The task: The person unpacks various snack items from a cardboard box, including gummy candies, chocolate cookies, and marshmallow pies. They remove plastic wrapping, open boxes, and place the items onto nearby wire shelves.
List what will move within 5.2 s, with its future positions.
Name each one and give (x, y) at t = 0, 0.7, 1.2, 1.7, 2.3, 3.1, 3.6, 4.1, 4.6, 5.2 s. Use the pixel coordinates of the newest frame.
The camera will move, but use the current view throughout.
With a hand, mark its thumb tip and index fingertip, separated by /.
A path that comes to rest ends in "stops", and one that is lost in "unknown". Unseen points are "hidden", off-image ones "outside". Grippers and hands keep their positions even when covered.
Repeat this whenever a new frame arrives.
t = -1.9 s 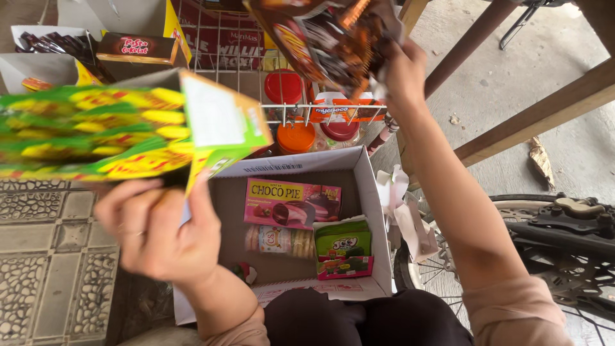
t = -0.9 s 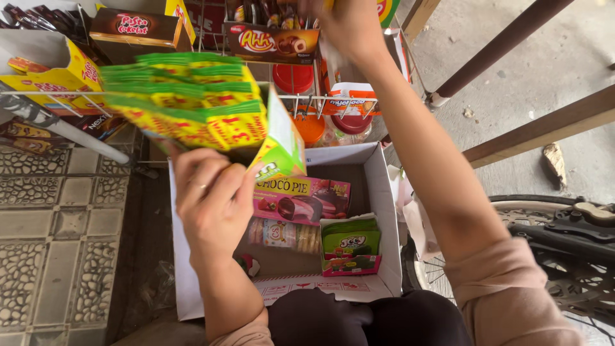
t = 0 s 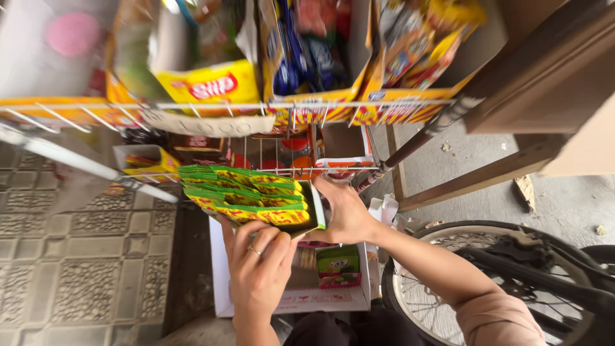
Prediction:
right hand: (305, 236)/(312, 197) outside/(414, 112) unknown

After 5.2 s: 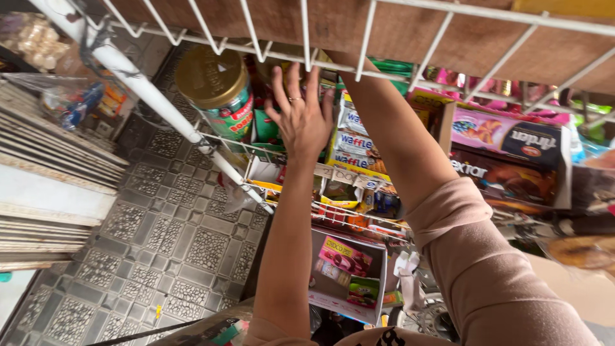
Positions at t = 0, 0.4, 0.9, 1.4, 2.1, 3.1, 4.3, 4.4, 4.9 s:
green and pink snack packet box: (363, 292) (363, 292) (363, 292) (363, 292) (363, 292) (347, 258) (355, 275) (357, 278) (372, 294)
crumpled white tissue: hidden hidden (339, 115) (374, 264) hidden hidden hidden hidden hidden
left hand: (332, 90)/(314, 66) (328, 95)/(312, 69) (331, 129)/(325, 100) (345, 246)/(345, 237) (341, 293)/(340, 284) (337, 272)/(335, 266) (330, 276)/(332, 257) (331, 281)/(333, 262) (335, 257)/(337, 238)
right hand: (308, 23)/(310, 13) (318, 53)/(319, 42) (349, 97)/(358, 81) (365, 243)/(371, 231) (355, 298)/(354, 287) (357, 269)/(358, 254) (365, 286)/(356, 267) (366, 281)/(358, 265) (375, 259)/(380, 250)

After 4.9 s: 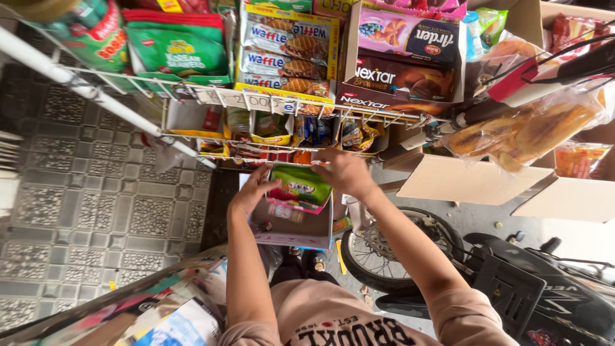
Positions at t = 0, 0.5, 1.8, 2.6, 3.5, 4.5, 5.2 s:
green and pink snack packet box: (299, 187) (305, 171) outside outside (213, 14) (206, 33) hidden
crumpled white tissue: hidden hidden (344, 56) (297, 23) hidden (281, 89) hidden
gold-lidded red jar with yellow strip: (168, 5) (168, 5) outside outside outside hidden hidden
left hand: (279, 182)/(279, 166) (276, 134)/(281, 127) outside outside outside (264, 87)/(261, 70) (293, 198)/(292, 192)
right hand: (314, 170)/(317, 161) (346, 165)/(345, 163) outside/(346, 7) outside (223, 4)/outside (275, 77)/(274, 63) (313, 211)/(309, 201)

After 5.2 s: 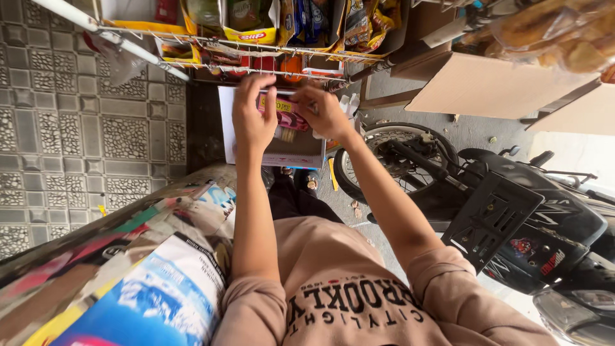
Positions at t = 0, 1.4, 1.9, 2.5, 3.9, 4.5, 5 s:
clear candy bottle with pink cap: (247, 126) (247, 126) (258, 139) (264, 107) (317, 112) (322, 117) (324, 116)
crumpled white tissue: hidden hidden hidden (320, 108) (317, 102) (330, 106) (345, 96)
left hand: (273, 88)/(271, 79) (273, 145)/(270, 137) (265, 139)/(257, 137) (272, 110)/(269, 96) (322, 122)/(322, 101) (326, 124)/(323, 108) (326, 124)/(323, 108)
right hand: (300, 108)/(294, 97) (290, 142)/(290, 136) (295, 143)/(293, 133) (324, 110)/(317, 104) (330, 113)/(322, 107) (344, 120)/(335, 118) (354, 111)/(347, 106)

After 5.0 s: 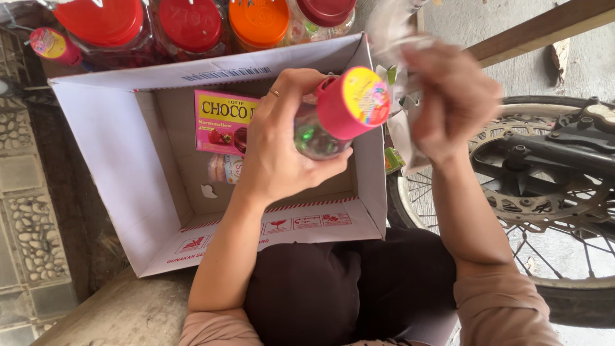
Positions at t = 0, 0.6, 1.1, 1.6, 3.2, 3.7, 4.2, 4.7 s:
clear candy bottle with pink cap: (332, 120) (306, 99) (315, 132) (220, 96) hidden hidden hidden hidden
plastic-wrapped stack of colorful wafers: (229, 169) (229, 169) (229, 169) (229, 169) (229, 169) (229, 169) (229, 169) (256, 179)
crumpled white tissue: (392, 29) (293, 115) (371, 73) (276, 185) (314, 85) (316, 120) (319, 122) (326, 122)
left hand: (345, 145)/(325, 88) (324, 127)/(289, 73) (340, 155)/(305, 81) (175, 92)/(192, 63) outside/(264, 6) (282, 172)/(290, 98) (302, 184)/(320, 171) (284, 190)/(301, 184)
right hand: (434, 75)/(406, 62) (327, 130)/(312, 124) (391, 106)/(378, 87) (313, 186)/(302, 192) (357, 96)/(327, 74) (341, 112)/(320, 102) (342, 111)/(317, 100) (350, 112)/(318, 89)

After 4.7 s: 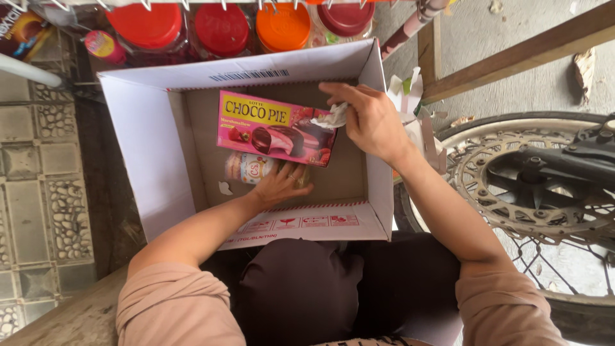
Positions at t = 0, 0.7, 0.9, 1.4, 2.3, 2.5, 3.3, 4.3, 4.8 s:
plastic-wrapped stack of colorful wafers: (265, 171) (323, 96) (325, 92) (313, 91) (365, 140) (365, 141) (354, 142) (333, 159) (322, 153)
crumpled white tissue: (332, 117) (430, 117) (416, 102) (405, 119) (400, 170) (400, 165) hidden (389, 168) (399, 153)
left hand: (294, 190)/(311, 185) (313, 66)/(284, 41) (279, 47)/(303, 43) (240, 71)/(280, 44) (354, 175)/(354, 163) (361, 167)/(358, 161) (358, 133)/(346, 135) (356, 130)/(343, 134) (349, 117)/(340, 123)
right hand: (355, 108)/(325, 85) (480, 71)/(473, 36) (392, 140)/(411, 62) (339, 175)/(397, 104) (383, 191)/(380, 182) (378, 188)/(377, 175) (380, 176)/(388, 165) (375, 169)/(367, 149) (377, 144)/(378, 142)

